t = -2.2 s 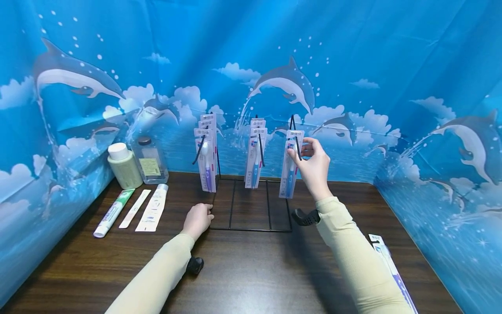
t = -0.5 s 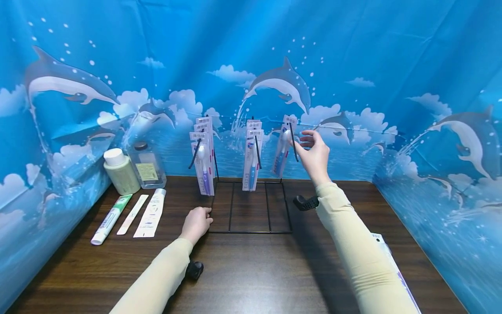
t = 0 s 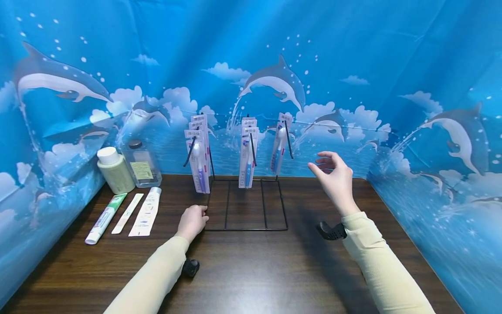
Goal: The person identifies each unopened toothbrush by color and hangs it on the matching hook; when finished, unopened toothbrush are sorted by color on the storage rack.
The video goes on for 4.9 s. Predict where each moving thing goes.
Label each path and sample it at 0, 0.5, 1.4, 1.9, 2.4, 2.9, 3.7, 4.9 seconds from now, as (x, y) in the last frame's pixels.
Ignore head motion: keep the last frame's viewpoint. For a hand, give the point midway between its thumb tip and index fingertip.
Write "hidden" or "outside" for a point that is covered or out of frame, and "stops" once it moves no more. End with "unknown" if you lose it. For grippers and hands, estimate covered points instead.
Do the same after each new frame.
packaged purple toothbrush: hidden (368, 268) (369, 268) (369, 265) (368, 251) (351, 218) (301, 190) (290, 183)
right hand: (307, 159) (339, 203) (355, 244) (358, 244) (360, 221) (351, 200) (302, 173) (283, 167)

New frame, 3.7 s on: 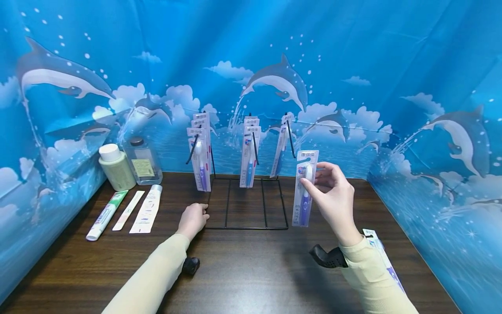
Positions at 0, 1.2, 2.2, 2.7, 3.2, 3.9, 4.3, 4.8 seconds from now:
packaged purple toothbrush: (304, 189) (291, 183) (283, 160) (284, 154) stops
right hand: (304, 173) (285, 166) (279, 146) (279, 139) (302, 150) (355, 207) (374, 234) (375, 246)

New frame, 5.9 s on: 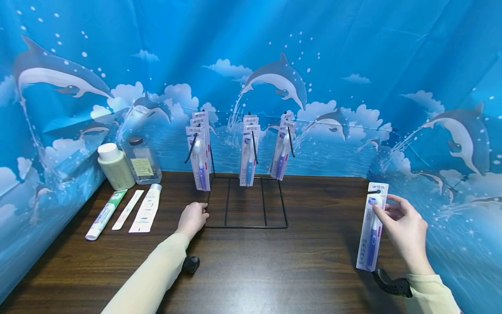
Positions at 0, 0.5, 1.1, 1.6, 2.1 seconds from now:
packaged purple toothbrush: (372, 227) (334, 203) (297, 190) (288, 185) (284, 172)
right hand: (375, 201) (339, 182) (300, 170) (289, 164) (285, 153)

